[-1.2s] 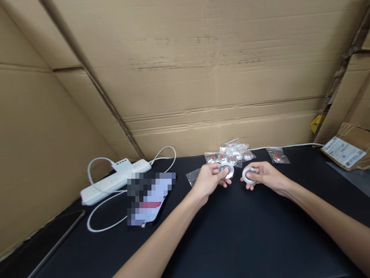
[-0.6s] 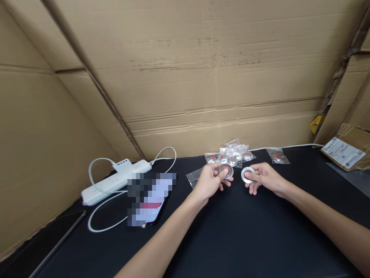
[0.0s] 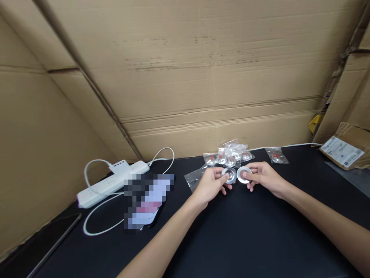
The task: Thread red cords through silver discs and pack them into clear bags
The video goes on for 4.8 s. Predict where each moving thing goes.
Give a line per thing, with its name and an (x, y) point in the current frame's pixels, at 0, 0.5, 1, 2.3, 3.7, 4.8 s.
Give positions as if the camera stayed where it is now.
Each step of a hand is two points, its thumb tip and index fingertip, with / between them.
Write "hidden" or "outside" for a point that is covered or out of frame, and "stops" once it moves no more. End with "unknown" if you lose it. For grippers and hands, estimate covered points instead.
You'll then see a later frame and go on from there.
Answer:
silver disc: (230, 176) (239, 178) (238, 176) (239, 175) (233, 184) (229, 174)
silver disc: (244, 175) (242, 178) (240, 176) (242, 175) (247, 183) (249, 184)
left hand: (235, 175)/(234, 177) (244, 177)/(249, 179) (243, 178)/(246, 172) (245, 185)/(244, 169) (232, 180)/(229, 186) (234, 176)/(235, 175)
right hand: (241, 174)/(243, 177) (240, 177)/(244, 175) (239, 178)/(241, 173) (243, 174)/(240, 183) (243, 181)/(256, 188) (252, 165)/(249, 167)

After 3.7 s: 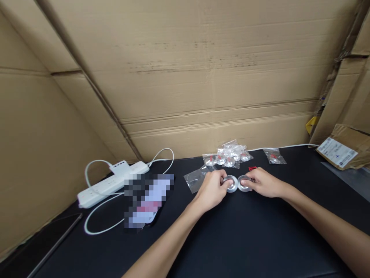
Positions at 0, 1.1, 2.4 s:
silver disc: (231, 185) (227, 175) (237, 173)
red cord: (252, 168) (248, 166) (243, 174)
left hand: (230, 181)/(227, 186) (232, 177)/(233, 175) (241, 176)/(243, 171)
right hand: (241, 181)/(253, 188) (250, 166)/(246, 168) (240, 174)/(237, 177)

